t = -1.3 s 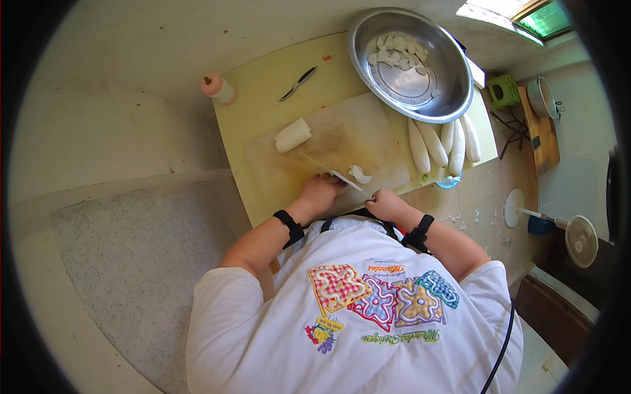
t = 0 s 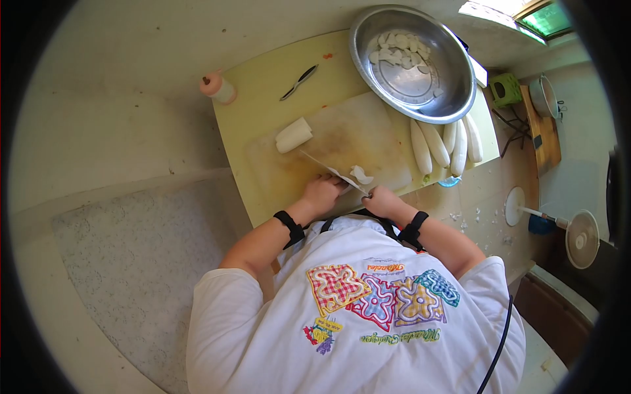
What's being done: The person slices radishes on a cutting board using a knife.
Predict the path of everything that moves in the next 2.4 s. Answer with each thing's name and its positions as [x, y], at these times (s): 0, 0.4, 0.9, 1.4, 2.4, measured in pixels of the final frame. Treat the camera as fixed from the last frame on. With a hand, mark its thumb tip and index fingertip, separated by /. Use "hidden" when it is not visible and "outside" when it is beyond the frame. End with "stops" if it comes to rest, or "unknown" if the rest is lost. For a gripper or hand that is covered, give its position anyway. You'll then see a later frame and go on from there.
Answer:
steel cleaver: [337, 174] [339, 171] [344, 165] [351, 162] [372, 194]
small bunch of white radish slices: [361, 174] [361, 174] hidden hidden [374, 183]
left hand: [336, 196]/[348, 185] [337, 194]/[347, 186] [336, 196]/[344, 187] [326, 202]/[327, 191] [361, 186]/[361, 172]
right hand: [365, 199]/[373, 202] [367, 195]/[374, 199] [368, 192]/[376, 197] [368, 190]/[376, 202] [386, 214]/[396, 210]

